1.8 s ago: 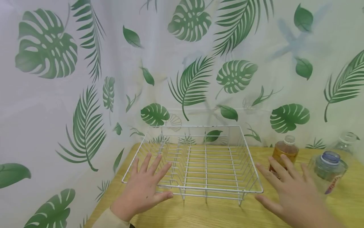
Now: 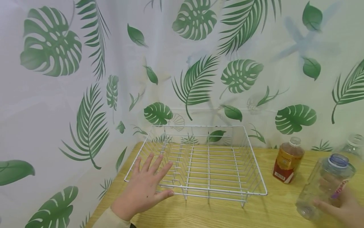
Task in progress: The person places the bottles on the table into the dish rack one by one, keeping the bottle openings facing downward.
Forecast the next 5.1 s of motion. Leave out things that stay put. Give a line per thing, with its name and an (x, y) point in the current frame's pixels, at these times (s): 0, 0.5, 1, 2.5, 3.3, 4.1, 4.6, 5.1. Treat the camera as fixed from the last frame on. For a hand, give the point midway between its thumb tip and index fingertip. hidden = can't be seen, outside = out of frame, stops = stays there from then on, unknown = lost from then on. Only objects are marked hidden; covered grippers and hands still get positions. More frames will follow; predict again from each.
clear plastic bottle with purple Ganten label: (322, 187) (322, 188) (321, 183) (241, 169) (220, 190) (221, 191) (222, 187) (230, 177)
right hand: (311, 177) (303, 186) (299, 186) (257, 175) (230, 187) (230, 188) (239, 178) (251, 168)

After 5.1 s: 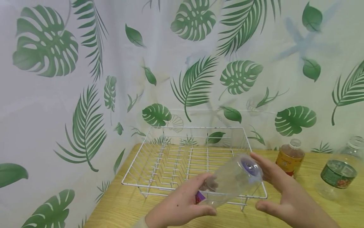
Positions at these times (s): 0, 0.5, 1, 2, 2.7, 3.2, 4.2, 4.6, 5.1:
clear plastic bottle with purple Ganten label: (229, 181) (233, 188) (241, 199) (244, 201) (250, 198) (253, 195) (246, 186) (233, 162) (188, 111)
left hand: (221, 187) (231, 194) (235, 201) (216, 178) (153, 147) (148, 151) (145, 153) stops
right hand: (251, 170) (251, 166) (243, 176) (244, 178) (249, 174) (253, 172) (255, 160) (246, 137) (199, 92)

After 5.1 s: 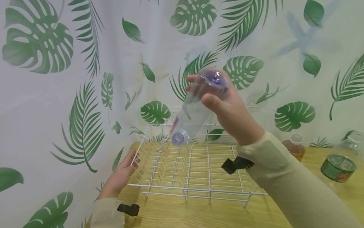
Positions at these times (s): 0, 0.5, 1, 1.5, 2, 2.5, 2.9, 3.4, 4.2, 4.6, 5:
clear plastic bottle with purple Ganten label: (196, 108) (176, 102) (178, 115) (175, 123) (174, 124) stops
right hand: (204, 88) (178, 87) (183, 99) (179, 107) (178, 111) (178, 115) (183, 109) (204, 98) (272, 109) (296, 121) (302, 140)

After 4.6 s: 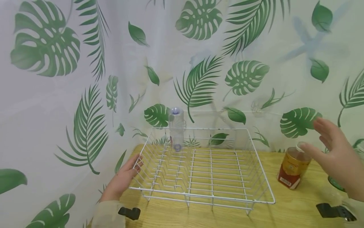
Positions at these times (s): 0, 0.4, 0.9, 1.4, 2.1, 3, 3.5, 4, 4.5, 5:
plastic bottle with red and gold label: (294, 167) (294, 167) (294, 167) (294, 167) (294, 166) (289, 152) (273, 168) (236, 195) (226, 207) (225, 212)
left hand: (148, 157) (148, 156) (149, 157) (148, 157) (147, 157) (150, 146) (180, 154) (216, 184) (223, 197) (221, 201)
right hand: (303, 128) (309, 147) (299, 154) unknown

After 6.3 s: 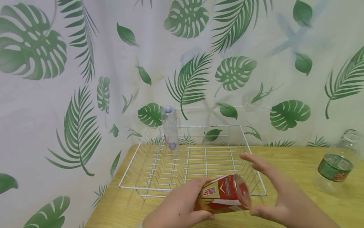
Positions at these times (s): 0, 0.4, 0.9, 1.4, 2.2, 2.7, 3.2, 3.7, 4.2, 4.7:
plastic bottle with red and gold label: (219, 195) (223, 191) (234, 196) (233, 197) (245, 183) (248, 180) (248, 179) (254, 173) (230, 152) (202, 134)
left hand: (219, 192) (224, 187) (231, 192) (232, 192) (185, 154) (151, 148) (142, 155) stops
right hand: (243, 175) (247, 168) (233, 179) (232, 181) (245, 166) (249, 164) (250, 162) (257, 155) (236, 135) (207, 121)

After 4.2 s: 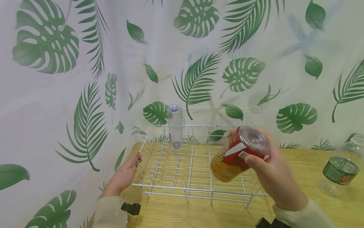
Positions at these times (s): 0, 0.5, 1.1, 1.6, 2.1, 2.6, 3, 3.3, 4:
plastic bottle with red and gold label: (237, 155) (208, 135) (182, 131) (175, 137) (175, 139) stops
right hand: (244, 138) (215, 123) (188, 115) (181, 121) (181, 127) (182, 128) (185, 125) (187, 123) (222, 110)

